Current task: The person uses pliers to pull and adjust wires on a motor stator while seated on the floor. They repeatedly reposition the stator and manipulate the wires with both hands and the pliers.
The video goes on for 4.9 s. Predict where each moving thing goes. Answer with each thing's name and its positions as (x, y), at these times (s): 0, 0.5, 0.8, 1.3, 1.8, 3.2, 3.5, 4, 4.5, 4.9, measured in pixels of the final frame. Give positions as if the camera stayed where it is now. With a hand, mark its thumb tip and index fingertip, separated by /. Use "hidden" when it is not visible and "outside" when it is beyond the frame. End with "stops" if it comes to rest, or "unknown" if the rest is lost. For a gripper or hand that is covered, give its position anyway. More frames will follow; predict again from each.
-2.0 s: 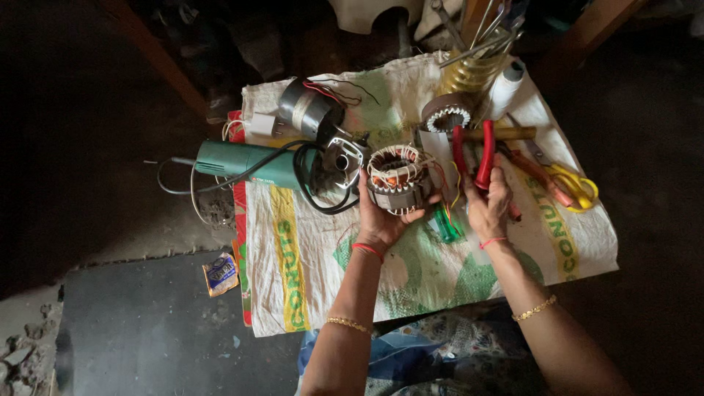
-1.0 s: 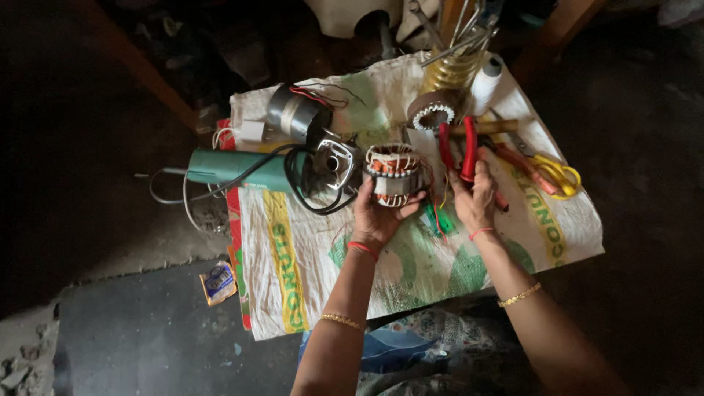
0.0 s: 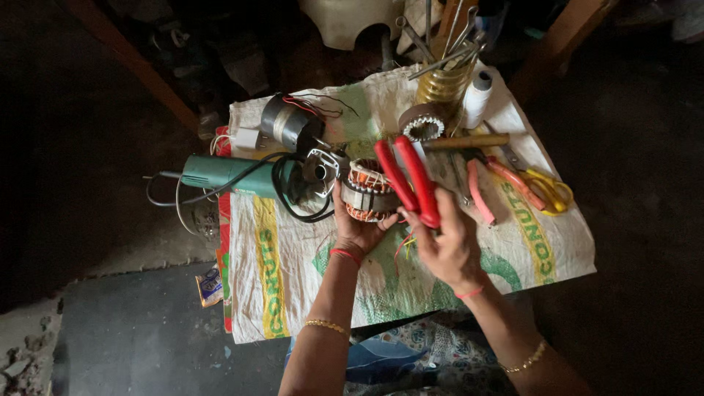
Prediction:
copper-wound motor stator with lead wires: (371, 191) (371, 190) (370, 191) (369, 191) (373, 190) (371, 197) (379, 206) (385, 203) (388, 194) (382, 193)
red-handled pliers: (412, 187) (415, 181) (396, 190) (363, 199) (442, 174) (422, 185) stops
left hand: (332, 181)/(381, 173) (335, 179)/(389, 178) (332, 180)/(378, 172) (332, 182)/(376, 174) (334, 179)/(385, 176) (332, 183)/(382, 180) (344, 177)/(394, 182) (350, 185)/(396, 189) (356, 190)/(383, 180) (347, 185)/(385, 175)
right hand: (412, 211)/(427, 188) (410, 207)/(424, 188) (400, 217)/(415, 187) (408, 208)/(393, 190) (444, 191)/(456, 182) (400, 167)/(385, 143) (409, 234)/(365, 163) (390, 226)/(369, 171) (391, 180)/(400, 160) (444, 195)/(463, 182)

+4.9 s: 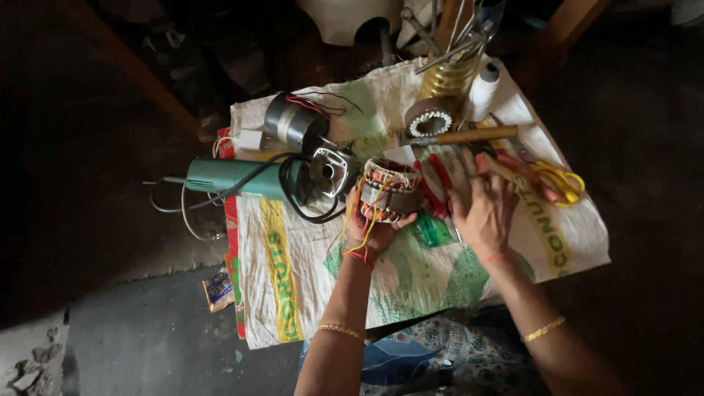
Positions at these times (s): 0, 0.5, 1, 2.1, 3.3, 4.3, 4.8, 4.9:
red-handled pliers: (438, 189) (438, 189) (441, 196) (422, 188) (434, 192) (472, 174) (445, 195) (451, 188)
right hand: (452, 192)/(472, 178) (425, 215)/(452, 190) (436, 213)/(455, 204) (430, 198)/(432, 192) (436, 201)/(438, 201) (464, 185)/(452, 189) (438, 201)/(436, 206) (447, 195)/(447, 198)

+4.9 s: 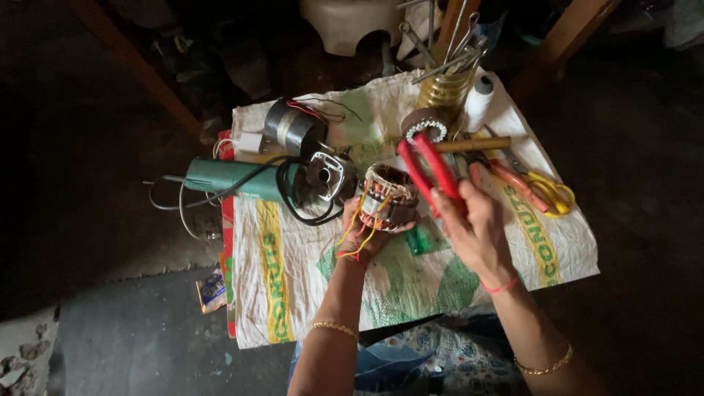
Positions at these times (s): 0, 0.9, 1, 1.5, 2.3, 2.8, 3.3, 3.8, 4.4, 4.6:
red-handled pliers: (431, 176) (420, 184) (433, 172) (393, 208) (400, 185) (399, 184) (399, 182) (457, 154) (445, 185) (445, 185)
left hand: (356, 192)/(393, 181) (363, 200)/(386, 192) (365, 199)/(387, 190) (367, 200)/(383, 190) (370, 196)/(392, 188) (375, 197)/(398, 195) (374, 200)/(397, 196) (376, 212)/(389, 211) (375, 213)/(392, 206) (362, 215)/(378, 198)
right hand: (438, 195)/(437, 198) (418, 199)/(440, 201) (433, 189)/(448, 189) (395, 226)/(411, 228) (407, 204)/(421, 200) (405, 205)/(422, 203) (409, 203)/(425, 198) (459, 180)/(470, 182) (405, 231)/(429, 192) (395, 232)/(426, 188)

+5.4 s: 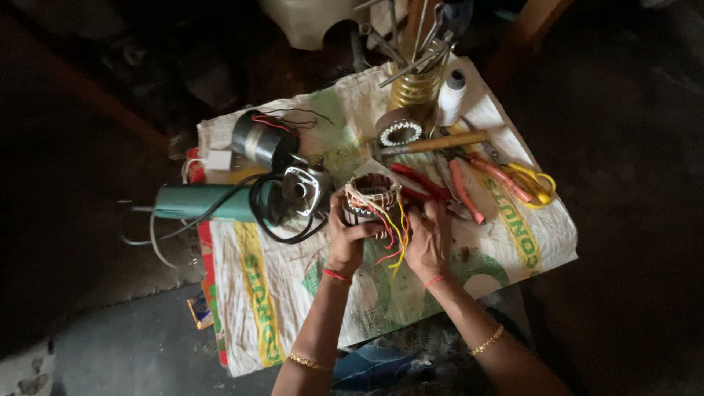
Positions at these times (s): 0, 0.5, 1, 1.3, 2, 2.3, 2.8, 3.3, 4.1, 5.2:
copper-wound motor stator with lead wires: (372, 204) (389, 215) (385, 217) (381, 215) (377, 216) stops
red-handled pliers: (425, 187) (425, 187) (425, 187) (425, 187) (418, 186) (421, 213) (399, 228) (384, 240) (355, 232) (387, 182)
left hand: (377, 229)/(357, 187) (396, 246)/(366, 184) (396, 253)/(366, 195) (398, 248)/(360, 196) (401, 241)/(347, 195) (397, 239)/(352, 196) (392, 236)/(352, 197) (399, 237)/(351, 197) (391, 235)/(348, 201) (394, 241)/(350, 199)
right hand: (402, 222)/(407, 207) (386, 218)/(397, 180) (425, 227)/(428, 213) (427, 219)/(429, 210) (436, 212)/(436, 191) (437, 228)/(421, 219) (416, 249)/(414, 220) (400, 259)/(401, 233) (371, 251)/(375, 223) (384, 170)/(394, 182)

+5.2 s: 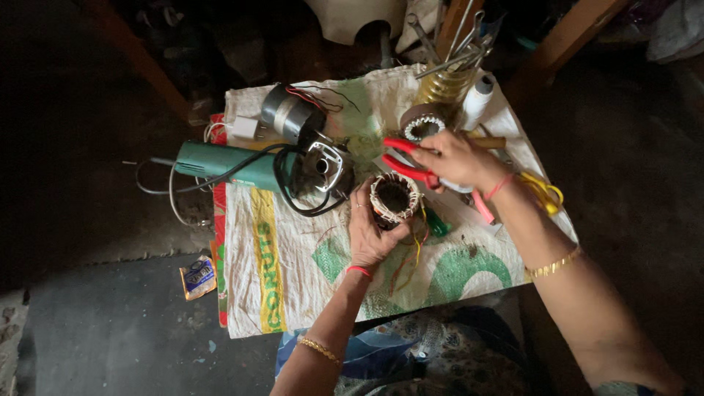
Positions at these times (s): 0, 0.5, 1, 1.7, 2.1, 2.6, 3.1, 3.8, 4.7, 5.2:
red-handled pliers: (414, 163) (414, 163) (416, 156) (434, 185) stops
right hand: (411, 153)/(417, 167) (411, 156)/(416, 168) (417, 150)/(422, 162) (410, 172)/(406, 167) (401, 169)/(400, 168) (402, 170)/(399, 170) (401, 172)/(399, 169) (404, 163)/(396, 161) (398, 175)/(396, 169) (398, 176)/(398, 171)

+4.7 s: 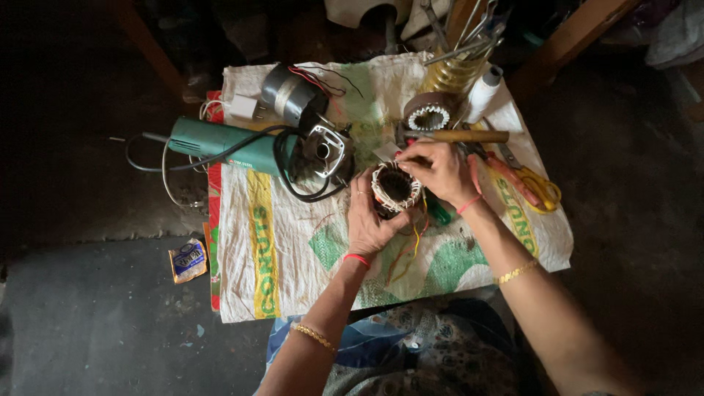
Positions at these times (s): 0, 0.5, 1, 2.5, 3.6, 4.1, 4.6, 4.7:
left hand: (411, 210)/(376, 165) (411, 210)/(374, 164) (411, 213)/(375, 167) (412, 213)/(374, 169) (403, 239)/(389, 196) (381, 210)/(395, 198) (373, 214)/(390, 195) (375, 212)/(391, 194)
right hand: (400, 164)/(398, 159) (400, 166)/(400, 161) (410, 168)/(404, 164) (395, 173)/(401, 168) (439, 179)/(434, 166) (411, 185)/(420, 183) (411, 184)/(417, 171) (410, 182)/(419, 167)

